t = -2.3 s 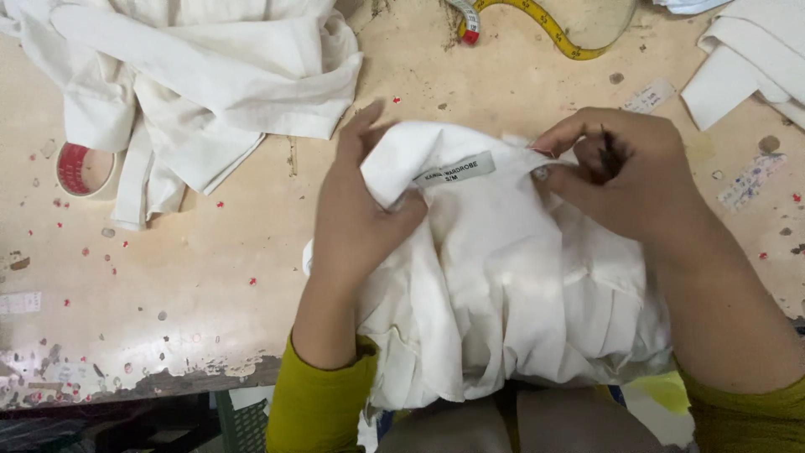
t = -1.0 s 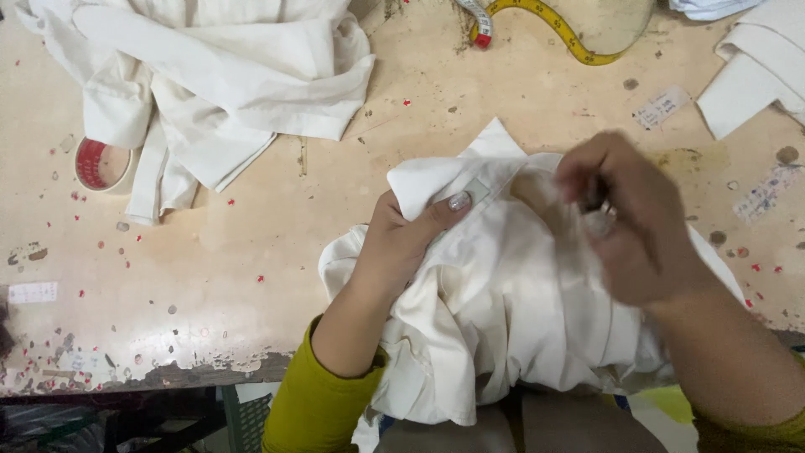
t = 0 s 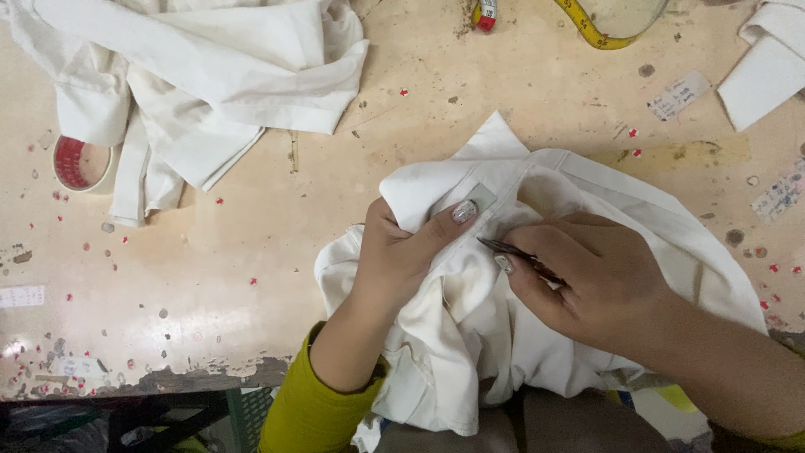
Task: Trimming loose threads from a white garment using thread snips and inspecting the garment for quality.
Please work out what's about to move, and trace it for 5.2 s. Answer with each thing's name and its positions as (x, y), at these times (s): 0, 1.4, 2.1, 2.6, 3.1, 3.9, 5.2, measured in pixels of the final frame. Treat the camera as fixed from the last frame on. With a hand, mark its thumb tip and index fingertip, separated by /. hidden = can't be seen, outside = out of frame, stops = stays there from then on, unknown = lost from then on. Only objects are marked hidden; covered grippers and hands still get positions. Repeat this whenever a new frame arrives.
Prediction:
white collared shirt with label: (503, 296) (498, 297) (496, 299) (497, 300) (462, 309) (491, 296) (493, 298)
orange-handled thread snips: (526, 260) (598, 246) (515, 259) (520, 256) (521, 254) (520, 269) (525, 271)
left hand: (470, 210)/(470, 187) (466, 206)/(463, 209) (470, 212)/(469, 197) (470, 213)/(469, 202) (445, 203)/(395, 251) (474, 221)/(458, 229) (474, 217)/(459, 217)
right hand: (515, 257)/(511, 245) (554, 226)/(560, 216) (510, 256)/(509, 247) (504, 259)/(504, 250) (523, 236)/(524, 223) (512, 266)/(515, 264) (508, 270)/(508, 261)

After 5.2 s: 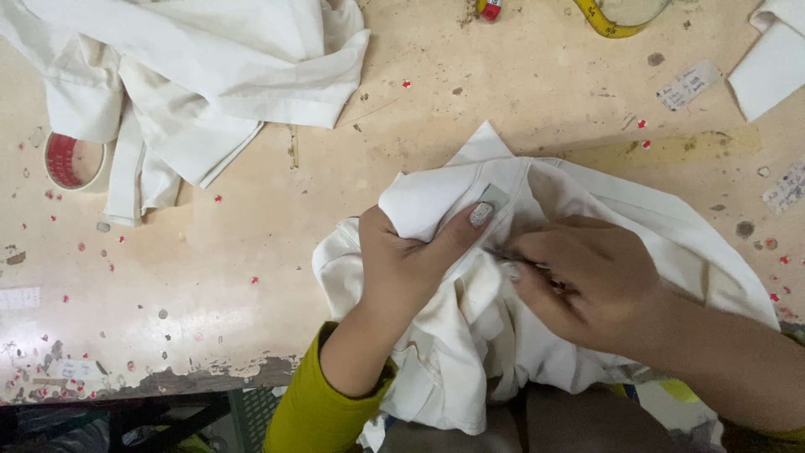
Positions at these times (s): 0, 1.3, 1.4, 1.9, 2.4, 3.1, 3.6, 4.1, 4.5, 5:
white collared shirt with label: (503, 296) (521, 298) (522, 297) (524, 298) (529, 295) stops
orange-handled thread snips: (535, 267) (559, 260) (587, 244) (580, 244) (582, 255) (554, 233) (553, 231) (552, 230) (556, 228) (551, 234)
left hand: (483, 213)/(467, 212) (503, 223)/(486, 236) (504, 222)/(486, 235) (489, 210)/(494, 194) (497, 221)/(492, 195) (495, 212)/(491, 189) (494, 215)/(486, 191) (496, 214)/(490, 192) stops
right hand: (517, 267)/(517, 258) (534, 258)/(531, 243) (540, 239)/(539, 241) (530, 233)/(540, 216) (532, 230)/(548, 228) (551, 231)/(559, 226) (551, 229)/(559, 224) (545, 228)/(553, 224) (552, 229)/(562, 223) (545, 232)/(553, 223)

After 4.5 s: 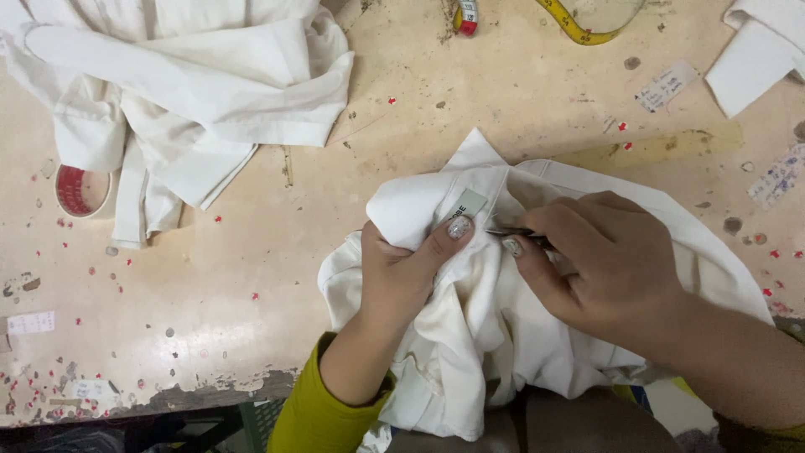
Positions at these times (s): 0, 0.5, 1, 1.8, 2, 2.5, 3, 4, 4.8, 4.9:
orange-handled thread snips: (526, 235) (521, 240) (520, 241) (518, 244) (519, 244) (518, 246) (517, 246) (516, 243) (606, 270) (583, 260)
left hand: (464, 224)/(463, 204) (465, 225)/(462, 202) (465, 225)/(461, 206) (464, 225)/(460, 216) (464, 225)/(460, 216) (470, 227)/(463, 212) (464, 225)/(460, 212) (469, 224)/(462, 221) (465, 222)/(463, 225) (470, 227)/(467, 225)
right hand: (522, 236)/(530, 229) (515, 239)/(522, 230) (514, 238)/(520, 233) (516, 239)/(519, 237) (514, 241)/(516, 239) (514, 245)/(516, 242) (515, 240)/(520, 240) (512, 240)/(518, 236) (550, 264)/(551, 298) (518, 252)/(533, 255)

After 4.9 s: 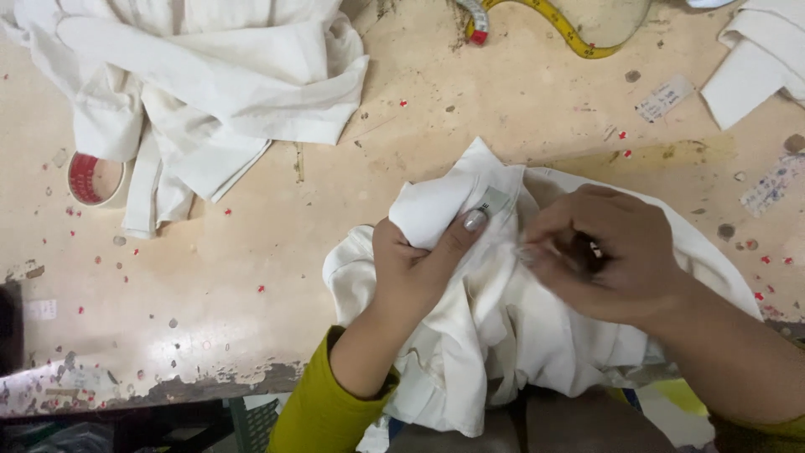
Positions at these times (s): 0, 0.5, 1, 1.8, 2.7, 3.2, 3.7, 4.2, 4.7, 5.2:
orange-handled thread snips: (581, 252) (549, 272) (567, 279) (550, 278) (555, 271) (522, 253) (518, 245) (526, 245) (518, 244) (545, 243)
left hand: (476, 220)/(473, 219) (489, 229)/(456, 257) (480, 226)/(475, 218) (473, 215)/(470, 214) (475, 214)/(477, 198) (471, 213)/(470, 200) (468, 212)/(465, 211) stops
right hand: (521, 244)/(534, 247) (530, 272)/(527, 265) (516, 241)/(521, 245) (539, 267)/(526, 255) (510, 232)/(516, 236) (501, 249)/(516, 246) (504, 237)/(522, 239) (509, 244)/(522, 246) (502, 237)/(520, 238) (522, 246)/(519, 249)

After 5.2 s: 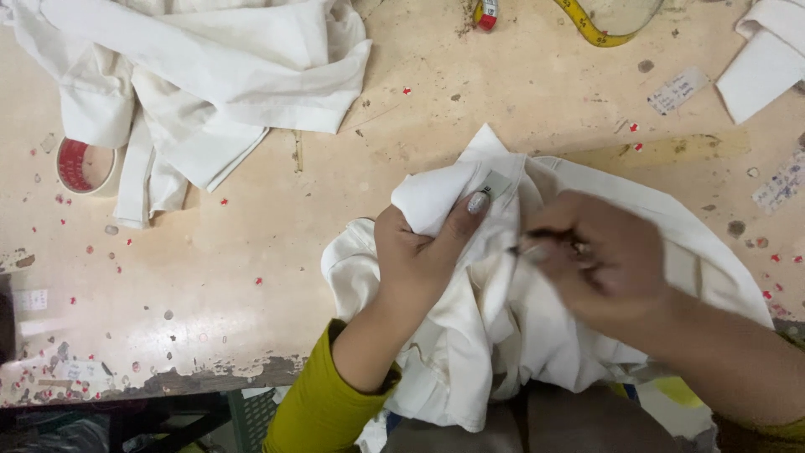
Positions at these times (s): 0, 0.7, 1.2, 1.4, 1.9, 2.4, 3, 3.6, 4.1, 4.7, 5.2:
white collared shirt with label: (509, 292) (530, 262) (549, 288) (590, 316) (559, 300) (577, 288) (551, 278) (541, 275) (541, 287) (480, 354) outside
orange-handled thread snips: (553, 239) (668, 82) (682, 6) stops
left hand: (478, 202)/(474, 202) (407, 229)/(399, 245) (446, 220)/(448, 192) (444, 324)/(431, 265) (365, 268)/(309, 234) (183, 223)/(121, 285) (283, 237)/(291, 245) (264, 241)/(273, 253) (292, 281)/(316, 245) (382, 232)/(395, 231) outside
right hand: (533, 243)/(528, 245) (651, 119)/(672, 91) (604, 158)/(647, 90) (791, 180)/outside (748, 161)/(749, 149) outside/(800, 224) outside outside/(787, 123) (726, 150)/(737, 144) (442, 313)/(441, 296) outside/(375, 272)

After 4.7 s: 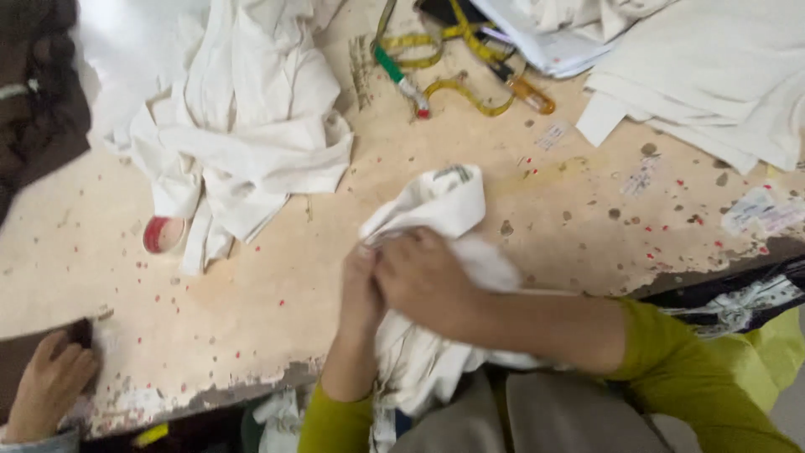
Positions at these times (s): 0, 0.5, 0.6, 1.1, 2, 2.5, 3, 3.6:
white collared shirt with label: (434, 315) (117, 331) (298, 327) (448, 307) (437, 270) (468, 276) (471, 291) (488, 292)
left hand: (363, 245)/(374, 248) (97, 396)/(75, 351) (139, 377)/(118, 323) (398, 207)/(404, 200) (407, 191)/(378, 210) (423, 208)/(414, 198) (455, 257)/(451, 233) (394, 316)/(405, 304)
right hand: (388, 261)/(387, 253) (363, 313)/(337, 218) (372, 302)/(351, 200) (510, 209)/(506, 176) (557, 79)/(555, 42) (474, 206)/(459, 146) (510, 251)/(518, 155) (616, 134)/(622, 139)

